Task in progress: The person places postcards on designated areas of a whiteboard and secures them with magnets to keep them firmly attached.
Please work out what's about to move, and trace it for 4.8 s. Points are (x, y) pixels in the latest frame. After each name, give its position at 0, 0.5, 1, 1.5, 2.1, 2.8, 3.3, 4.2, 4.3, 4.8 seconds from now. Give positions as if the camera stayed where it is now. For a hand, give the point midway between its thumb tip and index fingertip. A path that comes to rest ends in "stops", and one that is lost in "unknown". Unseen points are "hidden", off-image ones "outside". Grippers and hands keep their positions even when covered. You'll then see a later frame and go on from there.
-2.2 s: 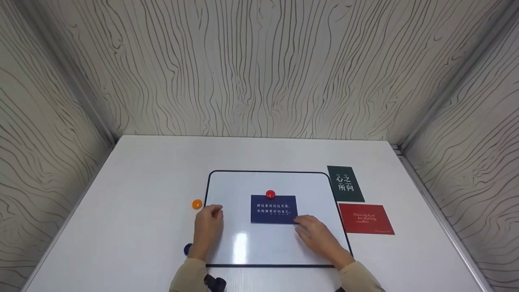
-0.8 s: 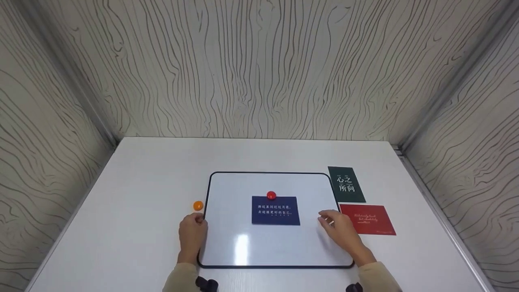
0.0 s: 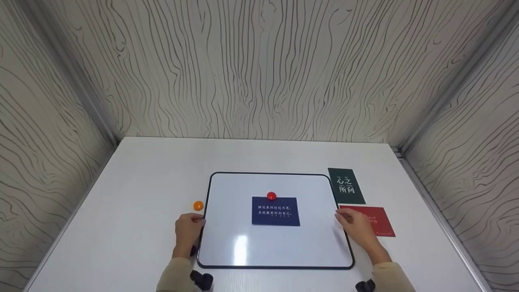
right hand: (342, 222) (353, 221) (363, 222) (378, 225) (394, 232) (401, 238) (399, 236) (389, 237) stops

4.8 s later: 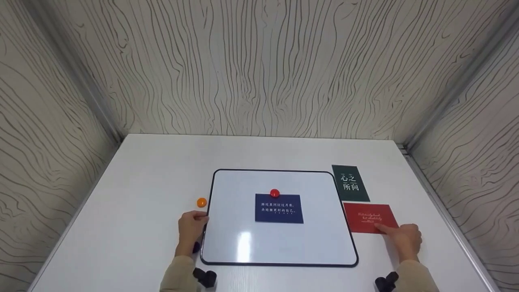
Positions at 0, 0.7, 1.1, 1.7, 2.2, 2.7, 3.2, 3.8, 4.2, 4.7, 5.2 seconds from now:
red postcard: (372, 218) (375, 218) (375, 216) (377, 211) (372, 211) (361, 214) (351, 214) (336, 215) (324, 216) (317, 215) (309, 215)
right hand: (393, 234) (403, 232) (408, 228) (411, 225) (407, 225) (393, 228) (381, 229) (366, 229) (354, 231) (347, 231) (338, 231)

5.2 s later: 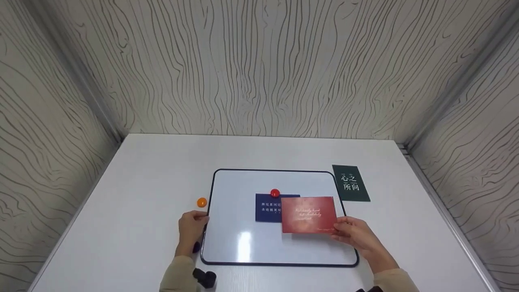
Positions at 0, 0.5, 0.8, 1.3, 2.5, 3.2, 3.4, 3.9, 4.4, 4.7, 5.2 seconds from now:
red postcard: (309, 215) (312, 222) (318, 230) (326, 240) stops
right hand: (338, 231) (341, 237) (347, 245) (356, 253) (358, 258) (358, 257) (358, 258) (358, 258) (357, 252) (352, 246) (346, 249)

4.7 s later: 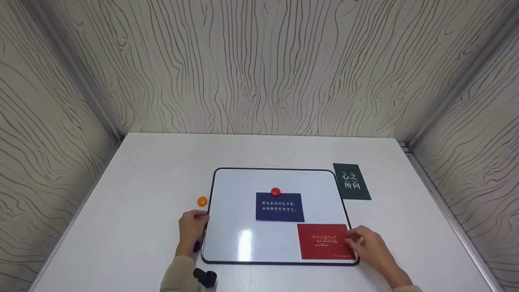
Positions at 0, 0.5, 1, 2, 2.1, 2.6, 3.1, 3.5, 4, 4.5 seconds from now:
left hand: (214, 222) (214, 221) (215, 223) (205, 212) (206, 210) (209, 208) (210, 208) (210, 208) (211, 207) (219, 207)

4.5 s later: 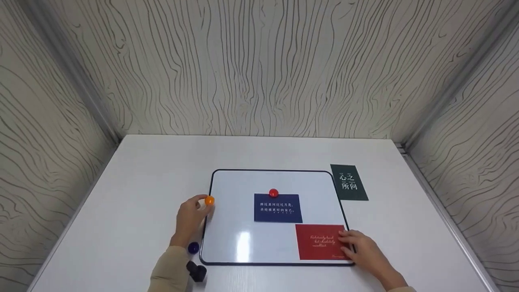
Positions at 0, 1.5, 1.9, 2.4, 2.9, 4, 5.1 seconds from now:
orange round magnet: (209, 200) (273, 225) (289, 228) (300, 229) (309, 226) (317, 224) (324, 224)
left hand: (217, 209) (280, 234) (296, 237) (307, 236) (315, 234) (324, 231) (330, 231)
right hand: (346, 251) (343, 261) (345, 259) (347, 258) stops

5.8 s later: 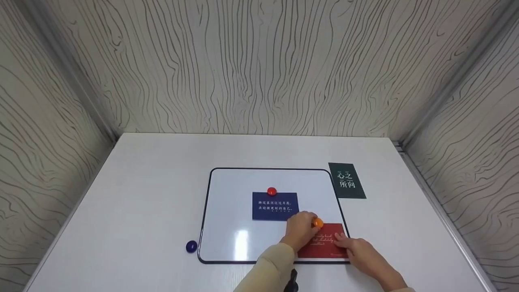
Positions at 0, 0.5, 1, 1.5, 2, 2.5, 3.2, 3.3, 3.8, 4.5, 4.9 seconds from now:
left hand: (325, 230) (324, 229) (324, 228) (322, 229) (321, 230) (315, 230) (297, 232) (294, 232) (274, 226) (242, 216) (225, 213)
right hand: (345, 252) (345, 252) (345, 253) (344, 251) (343, 249) (343, 249) (343, 248) (343, 248) (344, 246) (345, 242) (349, 237)

